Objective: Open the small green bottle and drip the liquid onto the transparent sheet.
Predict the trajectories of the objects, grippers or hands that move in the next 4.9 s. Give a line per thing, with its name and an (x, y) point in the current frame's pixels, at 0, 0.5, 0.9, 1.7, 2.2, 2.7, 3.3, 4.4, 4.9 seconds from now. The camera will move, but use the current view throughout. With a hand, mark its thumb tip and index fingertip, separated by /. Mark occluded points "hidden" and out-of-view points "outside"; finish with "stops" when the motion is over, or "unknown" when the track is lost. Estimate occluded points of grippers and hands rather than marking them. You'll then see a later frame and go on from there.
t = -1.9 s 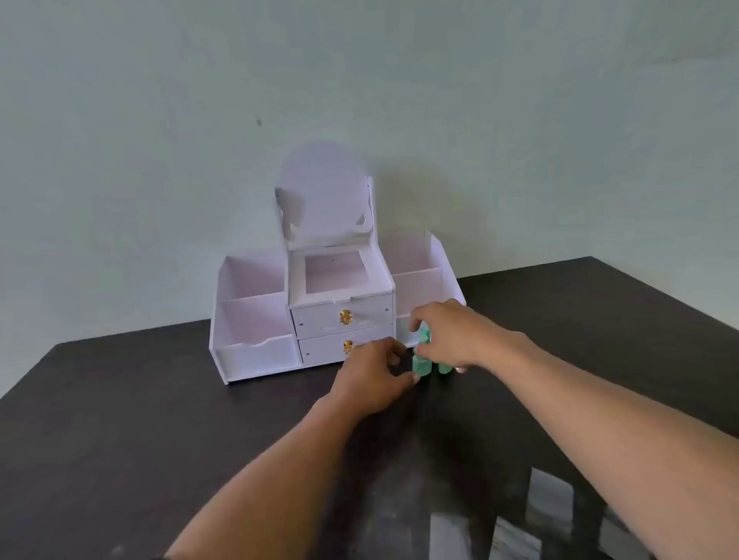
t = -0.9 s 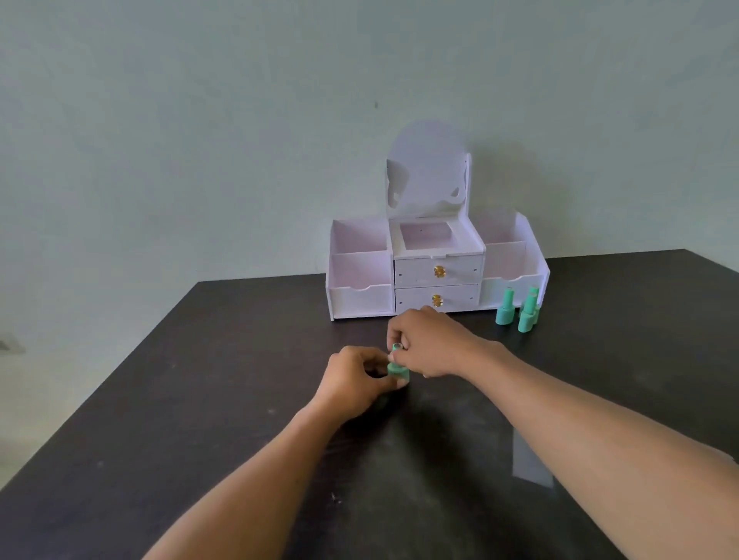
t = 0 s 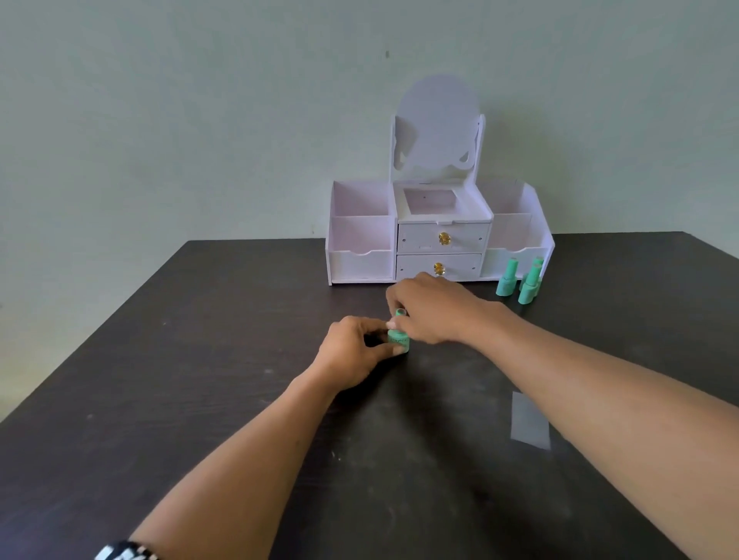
green brush cap: (400, 316) (400, 318) (399, 315) (416, 282) (484, 313) (577, 360) (494, 378) (346, 335) (385, 319)
transparent plastic sheet: (530, 420) (530, 420) (530, 420) (530, 420) (530, 420) (525, 415) (474, 408) (296, 397) (301, 407)
left hand: (402, 348)/(397, 332) (403, 347)/(397, 333) (404, 346)/(396, 332) (405, 349)/(395, 331) (420, 378)/(411, 371) (530, 428)/(521, 390) (479, 421)/(464, 384) (289, 399)/(286, 378) (323, 360)/(322, 346)
right hand: (391, 325)/(399, 319) (384, 329)/(393, 317) (384, 324)/(395, 321) (401, 290)/(405, 291) (469, 321)/(473, 325) (561, 364)/(558, 369) (479, 387)/(480, 389) (333, 342)/(336, 348) (368, 328)/(372, 333)

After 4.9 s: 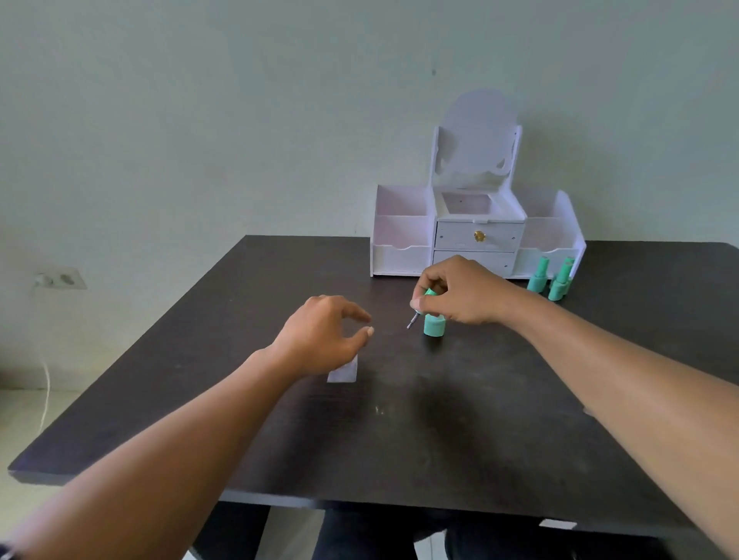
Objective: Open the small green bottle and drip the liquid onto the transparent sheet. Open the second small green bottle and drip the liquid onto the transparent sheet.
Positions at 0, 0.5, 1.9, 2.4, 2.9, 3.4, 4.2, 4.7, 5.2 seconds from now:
small green bottle: (434, 326) (436, 325) (436, 326) (436, 325) (434, 326) (378, 292) stops
green brush cap: (427, 297) (458, 276) (438, 306) (437, 308) (436, 303) (380, 273) (374, 277) stops
small green bottle: (537, 284) (537, 284) (537, 284) (537, 284) (537, 284) (537, 284) (537, 284) (537, 284) (520, 287)
green brush cap: (542, 267) (542, 267) (542, 267) (542, 267) (542, 267) (542, 267) (542, 267) (542, 267) (526, 269)
left hand: (372, 329)/(370, 320) (439, 330)/(423, 306) (435, 328)/(431, 317) (436, 330)/(430, 323) (432, 328)/(430, 314) (354, 289)/(347, 279) (396, 272)/(394, 270) (504, 280)/(499, 275) (499, 292)/(491, 281)
right hand: (412, 304)/(415, 308) (453, 279)/(448, 281) (416, 278)/(452, 293) (416, 286)/(458, 304) (428, 301)/(440, 304) (377, 269)/(380, 267) (434, 265)/(437, 263) (552, 255)/(545, 245) (528, 259)/(528, 261)

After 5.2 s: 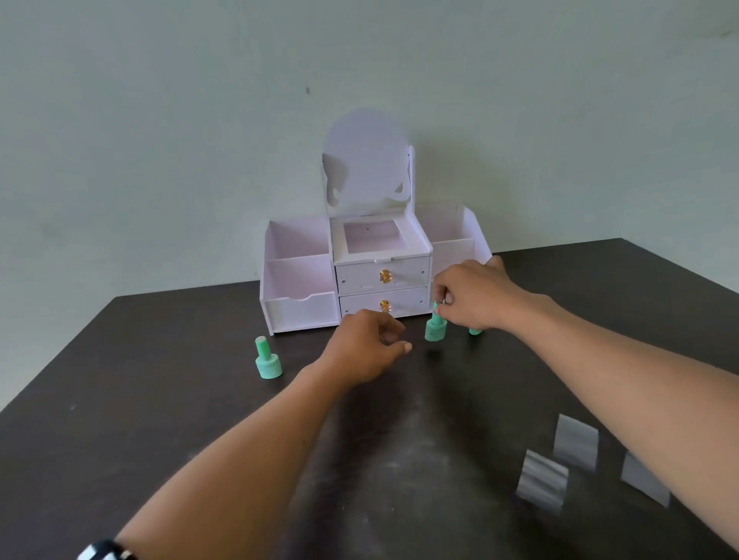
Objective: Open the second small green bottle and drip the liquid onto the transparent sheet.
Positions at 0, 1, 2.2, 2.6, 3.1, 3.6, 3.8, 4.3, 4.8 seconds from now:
small green bottle: (435, 330) (390, 400) (390, 403) (389, 404) (390, 402) (388, 407) stops
green brush cap: (438, 311) (388, 390) (386, 383) (387, 381) (390, 356) (408, 348) (450, 349) (578, 399) (460, 420)
transparent plastic sheet: (543, 481) (543, 481) (543, 481) (543, 481) (543, 481) (543, 481) (543, 481) (544, 485) (435, 493)
left hand: (411, 344)/(403, 329) (397, 409)/(383, 395) (398, 412)/(387, 390) (395, 412)/(384, 395) (397, 415)/(386, 389) (385, 415)/(369, 375) (404, 398)/(393, 370) (542, 489)/(541, 451) (439, 513)/(425, 465)
right hand: (438, 300)/(438, 300) (366, 381)/(410, 383) (385, 394)/(373, 377) (375, 393)/(376, 372) (390, 355)/(384, 356) (409, 345)/(402, 347) (447, 347)/(444, 352) (576, 396)/(568, 402) (459, 416)/(454, 423)

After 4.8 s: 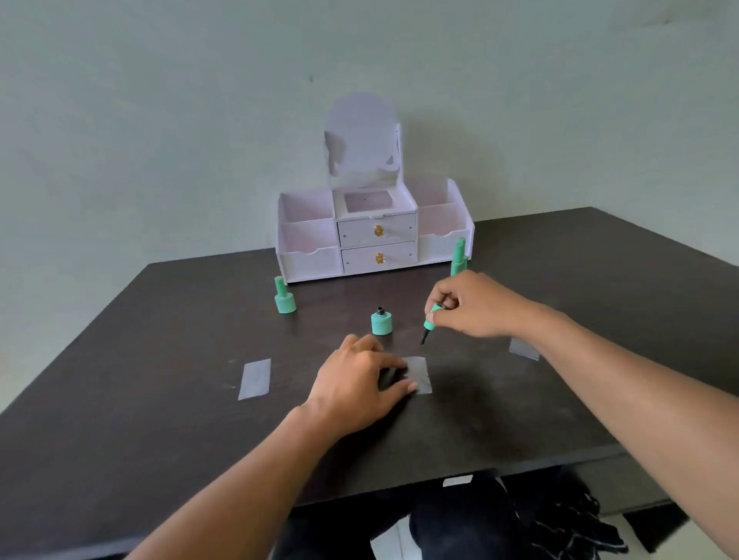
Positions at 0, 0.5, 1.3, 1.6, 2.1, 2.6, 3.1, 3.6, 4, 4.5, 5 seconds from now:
green brush cap: (432, 318) (381, 339) (356, 306) (338, 299) (326, 303) (321, 303) (381, 270) (386, 284) (380, 300) (375, 307) (375, 308)
transparent plastic sheet: (415, 375) (373, 369) (335, 354) (307, 347) (303, 365) (302, 368) (306, 374) stops
left hand: (416, 381)/(407, 358) (373, 375)/(364, 351) (337, 357)/(329, 343) (307, 347)/(299, 334) (300, 365)/(292, 351) (289, 372)/(283, 355) (360, 331)/(351, 311) (383, 328)/(378, 315) stops
right hand: (431, 315)/(427, 320) (381, 337)/(377, 340) (357, 305)/(354, 308) (338, 298)/(336, 303) (327, 305)/(323, 307) (322, 305)/(318, 307) (383, 270)/(380, 271) (388, 285)/(383, 287) (374, 298)/(381, 298) (351, 289)/(399, 299) (357, 291)/(392, 300)

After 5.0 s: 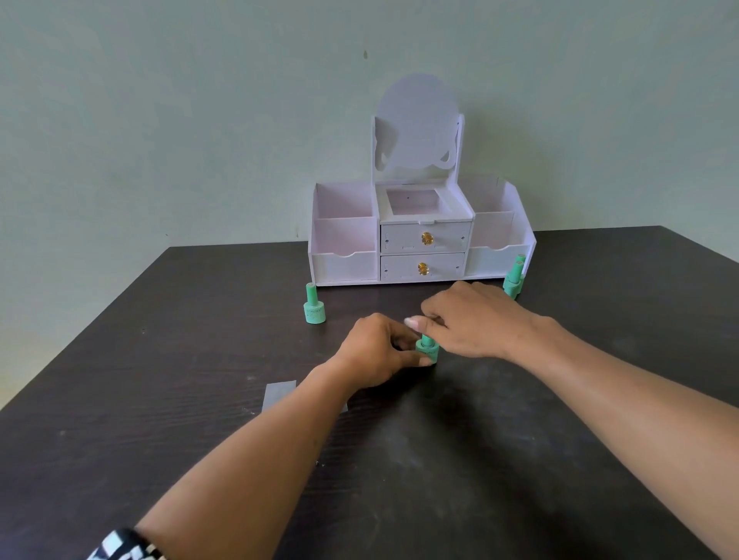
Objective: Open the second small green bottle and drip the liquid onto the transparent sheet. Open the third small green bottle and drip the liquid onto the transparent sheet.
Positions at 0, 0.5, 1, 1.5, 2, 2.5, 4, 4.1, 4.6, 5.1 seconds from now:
small green bottle: (427, 351) (427, 351) (422, 350) (347, 316) (310, 330) stops
green brush cap: (427, 338) (426, 336) (422, 328) (348, 293) (306, 309) stops
small green bottle: (512, 288) (512, 288) (512, 288) (512, 288) (512, 288) (512, 288) (481, 327) (475, 339) (475, 344) (476, 348)
green brush cap: (516, 271) (516, 271) (516, 271) (516, 271) (516, 271) (516, 271) (488, 304) (482, 315) (485, 322) (483, 327)
left hand: (428, 361)/(421, 344) (428, 360)/(422, 349) (423, 357)/(416, 342) (338, 324)/(331, 307) (293, 338)/(289, 327) (291, 320)/(286, 311) (482, 342)/(466, 317) (480, 353)/(463, 337) (476, 355)/(468, 343) (476, 359)/(473, 342)
right hand: (406, 315)/(447, 330) (412, 319)/(438, 326) (413, 323)/(421, 326) (342, 290)/(345, 290) (305, 306)/(307, 307) (310, 292)/(315, 282) (476, 303)/(486, 303) (471, 314)/(481, 314) (462, 320)/(500, 326) (479, 334)/(484, 327)

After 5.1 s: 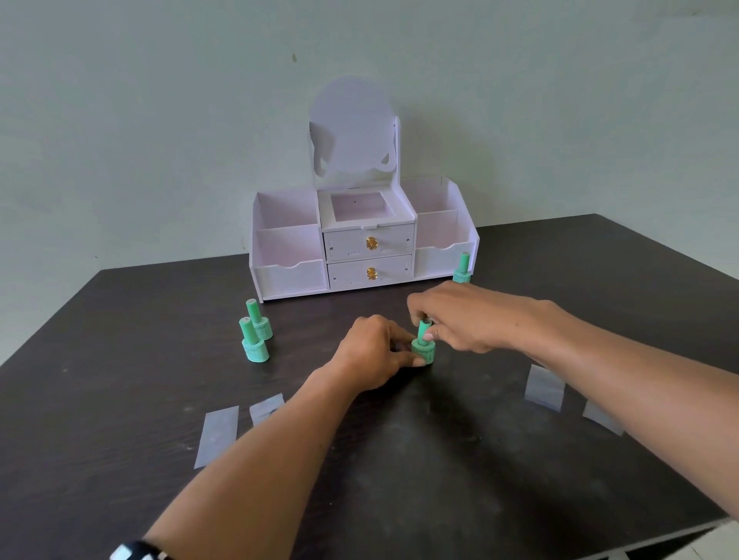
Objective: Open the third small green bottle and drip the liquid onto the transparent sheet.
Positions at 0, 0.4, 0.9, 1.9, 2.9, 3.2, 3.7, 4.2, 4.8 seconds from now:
green brush cap: (425, 330) (421, 330) (422, 330) (423, 329) (470, 299) (536, 323) (579, 341) (450, 366) (438, 359)
transparent plastic sheet: (545, 388) (545, 388) (545, 388) (545, 388) (545, 388) (545, 388) (534, 391) (426, 404) (419, 406)
left hand: (423, 362)/(420, 345) (423, 363)/(417, 345) (422, 362)/(416, 344) (422, 362)/(418, 343) (420, 344)/(408, 329) (495, 371)/(488, 354) (536, 397)/(527, 380) (432, 411)/(416, 388) (423, 413)/(408, 388)
right hand: (423, 338)/(426, 330) (418, 340)/(414, 327) (415, 331)/(418, 326) (416, 330)/(418, 331) (467, 300)/(461, 302) (532, 324)/(526, 326) (574, 346)/(568, 345) (444, 369)/(441, 369) (437, 360)/(430, 361)

